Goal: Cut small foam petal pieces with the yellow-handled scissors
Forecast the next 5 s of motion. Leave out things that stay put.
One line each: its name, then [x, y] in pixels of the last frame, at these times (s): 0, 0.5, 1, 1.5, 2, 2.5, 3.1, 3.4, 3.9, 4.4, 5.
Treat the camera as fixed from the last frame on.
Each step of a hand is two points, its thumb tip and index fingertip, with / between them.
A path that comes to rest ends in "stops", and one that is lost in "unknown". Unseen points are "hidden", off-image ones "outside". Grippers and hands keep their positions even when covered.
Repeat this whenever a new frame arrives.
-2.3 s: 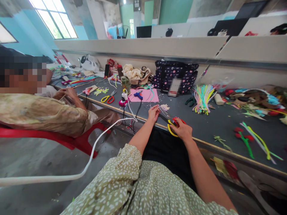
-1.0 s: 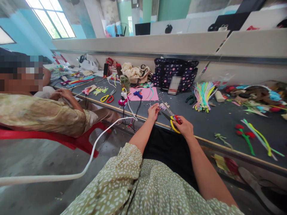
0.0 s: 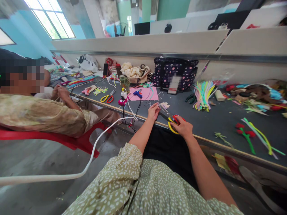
yellow and red handled scissors: [170, 118] [169, 118] [169, 118] [170, 118] [171, 118] [170, 118] [172, 117] [171, 117] [169, 118] [174, 116] [183, 114]
small pale foam petal piece: [158, 105] [158, 105] [159, 105] [159, 105] [159, 105] [164, 106] [160, 106] [160, 106] [159, 106] [152, 103] [149, 101]
left hand: [159, 105]/[158, 103] [159, 105]/[158, 103] [160, 105]/[159, 104] [160, 105]/[159, 104] [159, 105]/[158, 103] [164, 108]/[165, 105] [161, 107]/[159, 104] [160, 104]/[161, 106] [161, 104]/[159, 107] [154, 101]/[153, 103] [150, 103]/[151, 103]
right hand: [171, 123]/[175, 117] [171, 123]/[175, 117] [171, 122]/[175, 117] [171, 122]/[174, 117] [172, 122]/[175, 116] [171, 122]/[175, 117] [173, 121]/[176, 116] [172, 121]/[176, 116] [170, 122]/[174, 116] [174, 120]/[177, 116] [183, 118]/[184, 115]

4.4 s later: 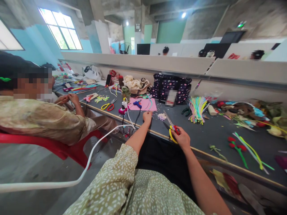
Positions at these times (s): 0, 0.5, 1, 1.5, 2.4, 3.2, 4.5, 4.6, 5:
yellow and red handled scissors: [172, 127] [180, 125] [183, 125] [182, 125] hidden [168, 129] stops
small purple foam petal piece: hidden hidden [172, 128] [171, 127] [160, 117] [159, 118] stops
left hand: [152, 112]/[151, 113] [149, 113]/[150, 113] [171, 129]/[169, 128] [171, 127]/[168, 127] [160, 117]/[159, 117] [159, 116]/[158, 116] stops
right hand: [172, 131]/[175, 127] [180, 129]/[181, 126] stops

